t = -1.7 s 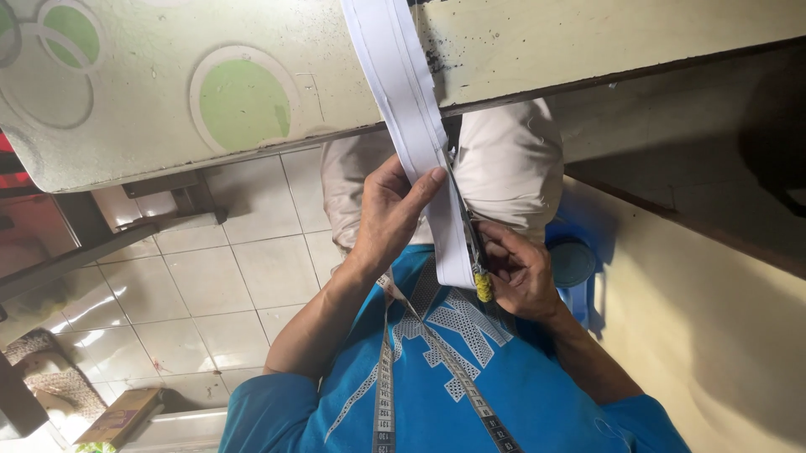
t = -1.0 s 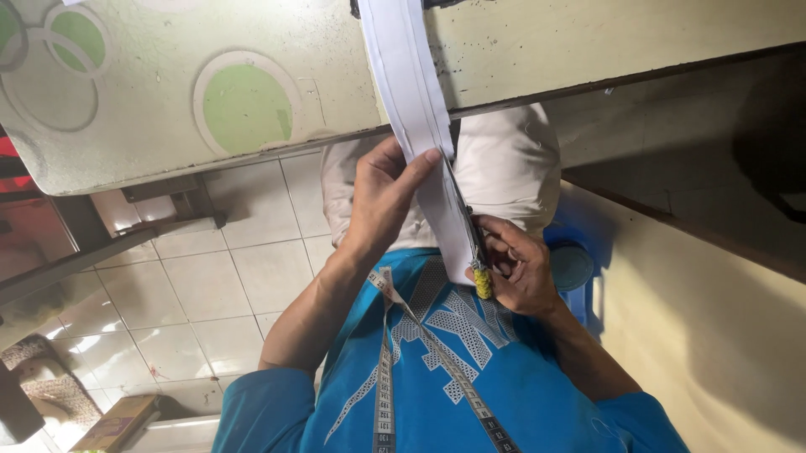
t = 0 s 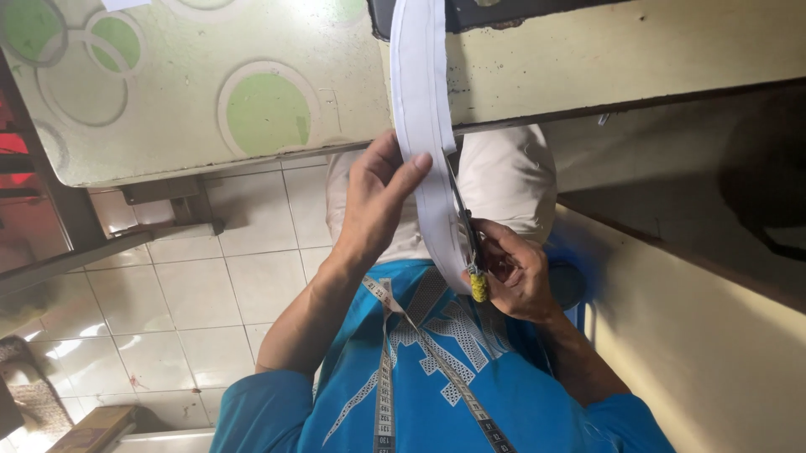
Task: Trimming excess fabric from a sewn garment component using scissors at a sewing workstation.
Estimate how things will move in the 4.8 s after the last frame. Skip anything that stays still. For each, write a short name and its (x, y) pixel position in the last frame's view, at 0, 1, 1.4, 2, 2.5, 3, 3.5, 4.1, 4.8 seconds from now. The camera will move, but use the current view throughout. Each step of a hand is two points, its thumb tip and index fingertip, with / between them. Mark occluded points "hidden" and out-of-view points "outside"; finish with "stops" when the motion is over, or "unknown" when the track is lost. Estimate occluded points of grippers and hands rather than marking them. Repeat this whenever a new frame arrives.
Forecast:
scissors with yellow-wrapped handles: (469, 232) (455, 211) (471, 210) (466, 206) (466, 201) stops
stitched white collar band: (424, 136) (417, 137) (427, 135) (432, 159) stops
left hand: (431, 154)/(432, 139) (434, 157)/(429, 149) (430, 149)/(425, 52) (439, 163)/(417, 75) (445, 175)/(430, 95) (436, 145)/(426, 68) (435, 155)/(432, 88) (433, 156)/(429, 92) (430, 157)/(431, 102)
right hand: (461, 270)/(468, 222) (446, 251)/(456, 197) (461, 254)/(474, 196) (456, 244)/(469, 192) (456, 240)/(469, 185) (453, 239)/(473, 178) (450, 237)/(468, 175) (453, 236)/(461, 179) (460, 234)/(461, 183)

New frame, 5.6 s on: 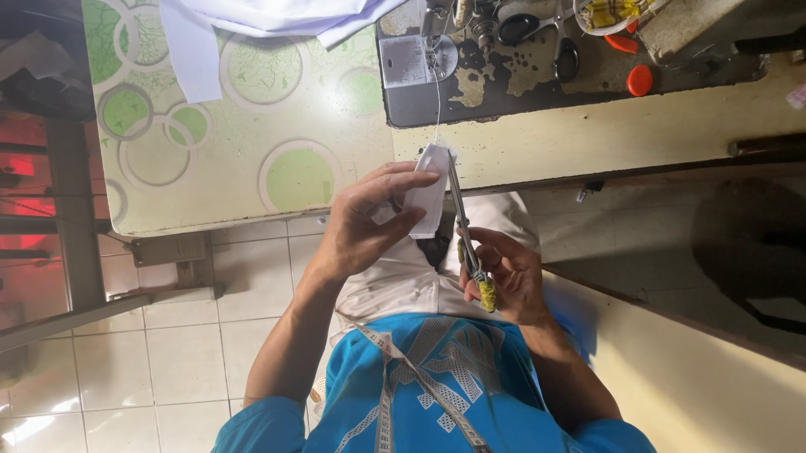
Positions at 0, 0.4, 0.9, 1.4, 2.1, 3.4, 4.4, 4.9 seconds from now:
scissors with yellow-wrapped handles: (465, 237) (467, 238) (501, 202) (530, 109) (543, 110) stops
stitched white collar band: (426, 208) (421, 213) (378, 209) (357, 166) (326, 116) (409, 85) (413, 61) (410, 65)
left hand: (424, 209)/(434, 174) (416, 217)/(437, 185) (369, 222)/(361, 136) (352, 165)/(335, 118) (210, 20)/(195, 11) (238, 158)/(222, 169) (460, 153)/(465, 145) (452, 153)/(459, 141)
right hand: (471, 274)/(462, 233) (468, 281)/(463, 232) (509, 245)/(505, 197) (559, 146)/(554, 137) (483, 237)/(477, 226) (539, 179)/(553, 206) (482, 154)/(483, 152) (472, 157)/(474, 155)

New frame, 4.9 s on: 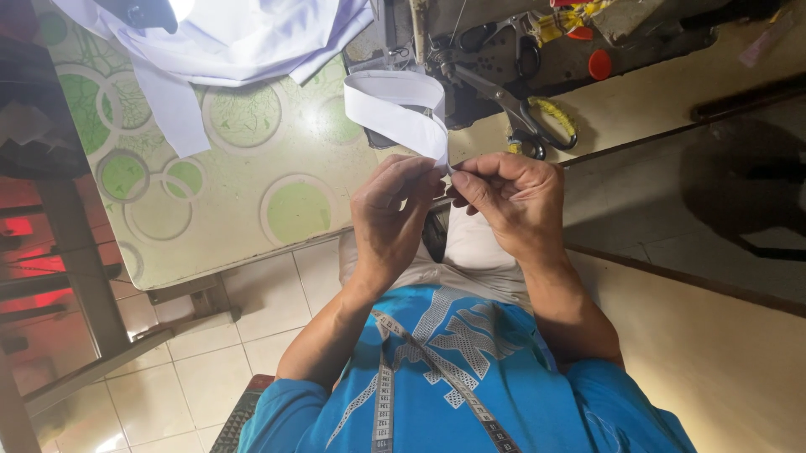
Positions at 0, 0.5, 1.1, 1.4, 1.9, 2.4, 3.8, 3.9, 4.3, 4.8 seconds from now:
scissors with yellow-wrapped handles: (514, 104) (514, 104) (514, 104) (514, 104) (514, 104) (514, 104) (514, 104) (514, 104) (529, 109) (496, 179)
stitched white collar band: (384, 103) (385, 96) (386, 97) (388, 96) (390, 109) (341, 185) (346, 208) (346, 206) (328, 167) (325, 171)
left hand: (436, 176)/(440, 165) (433, 174)/(437, 165) (431, 175)/(435, 165) (436, 178)/(432, 164) (372, 174)/(379, 169) (205, 145)/(206, 143) (410, 204)/(414, 202) (418, 209)/(420, 201) (382, 153)/(387, 147) (390, 156)/(393, 147)
right hand: (454, 175)/(456, 171) (455, 170)/(455, 168) (450, 172)/(453, 171) (450, 178)/(448, 173) (438, 194)/(457, 140) (428, 237)/(443, 218) (406, 212)/(412, 212) (405, 207)/(410, 209) (459, 100)/(477, 68) (455, 166)/(463, 171)

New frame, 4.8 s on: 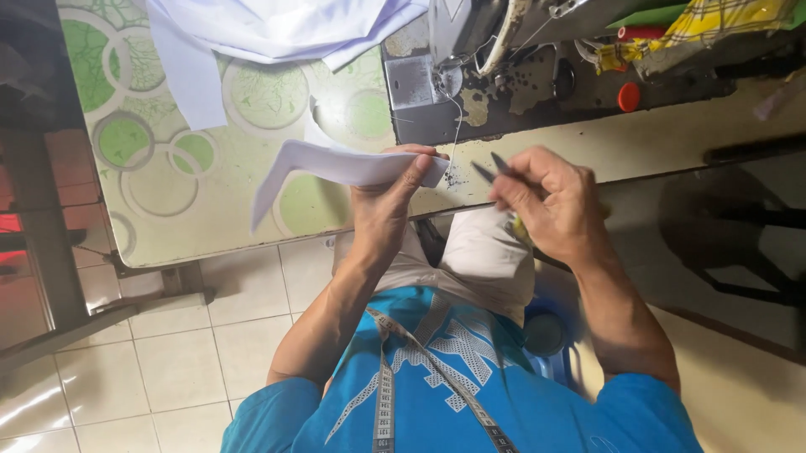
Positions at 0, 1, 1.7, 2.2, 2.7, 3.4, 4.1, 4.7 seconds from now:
scissors with yellow-wrapped handles: (526, 195) (489, 222) (621, 103) stops
stitched white collar band: (359, 166) (360, 178) (253, 154) (296, 193) (445, 235) (444, 251) (519, 219) (544, 212)
plain white curved fabric strip: (195, 82) (195, 82) (195, 82) (195, 82) (195, 82) (73, 106) (345, 170) (372, 170)
left hand: (430, 159)/(431, 150) (426, 165)/(427, 158) (279, 155)/(313, 148) (351, 221)/(351, 229) (277, 175)/(271, 170) (142, 205)/(156, 210) (288, 166)/(264, 131) (247, 186)/(226, 157)
right hand: (492, 179)/(498, 184) (455, 180)/(452, 206) (443, 100)/(450, 80) (396, 242)/(405, 143) (457, 253)/(456, 233) (454, 284)/(447, 248) (519, 219)/(526, 212) (513, 215)/(526, 146)

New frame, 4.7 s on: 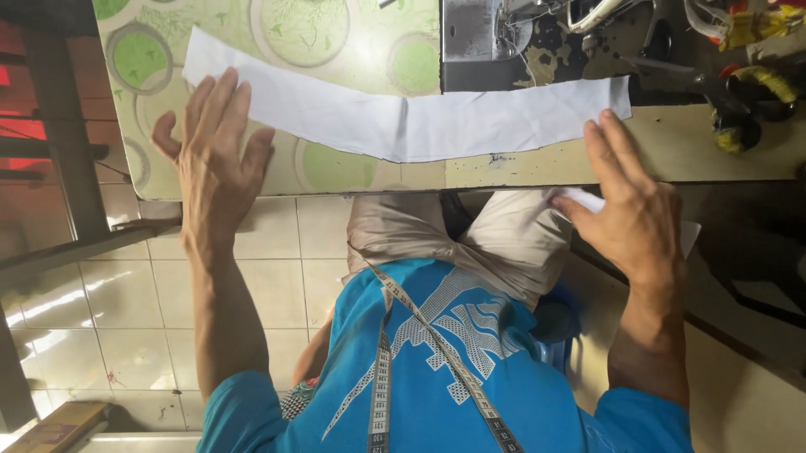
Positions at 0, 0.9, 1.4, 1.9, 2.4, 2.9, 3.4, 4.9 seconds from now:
stitched white collar band: (592, 205) (639, 187) (610, 236) (581, 217) (582, 215) (579, 214) (579, 214) (560, 227)
plain white curved fabric strip: (405, 127) (426, 134) (429, 126) stops
left hand: (267, 127)/(246, 89) (236, 118)/(224, 123) (357, 57)/(350, 59) (464, 79)/(501, 55) outside (485, 28)/(480, 35) (468, 59)/(499, 54) (514, 239)/(497, 184)
right hand: (555, 202)/(590, 125) (642, 151)/(649, 147) (621, 211)/(627, 171) (586, 198)/(596, 147) (586, 197)/(597, 146) (583, 199)/(596, 142) (585, 197)/(595, 142) (580, 213)/(602, 190)

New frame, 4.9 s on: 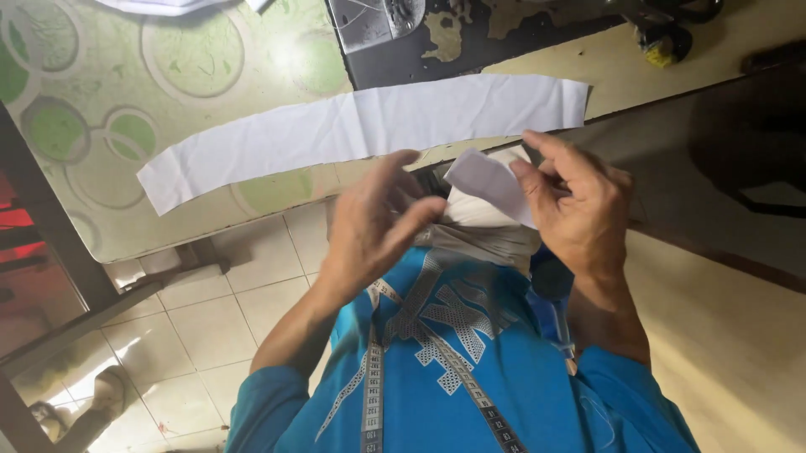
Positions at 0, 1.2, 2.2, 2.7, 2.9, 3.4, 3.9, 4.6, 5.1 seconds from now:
stitched white collar band: (497, 185) (339, 210) (345, 128) (352, 134) (359, 137) (338, 138) (352, 136) stops
plain white curved fabric strip: (359, 125) (359, 125) (359, 125) (359, 125) (359, 125) (359, 125) (359, 125) (359, 125) (348, 108)
left hand: (443, 210)/(421, 158) (220, 167)/(210, 189) (137, 184)/(133, 184) (169, 169)/(157, 171) (168, 172)/(160, 176) (138, 189)/(135, 193) (162, 177)/(157, 180) (161, 176)/(155, 188) (162, 183)/(143, 175)
right hand: (512, 165)/(529, 136) (444, 268)/(440, 260) (554, 93)/(553, 93) (551, 110)/(565, 111) (554, 112)/(569, 115) (545, 109)/(562, 110) (570, 107)/(578, 118) (556, 98)/(573, 107) (553, 99)/(573, 101)

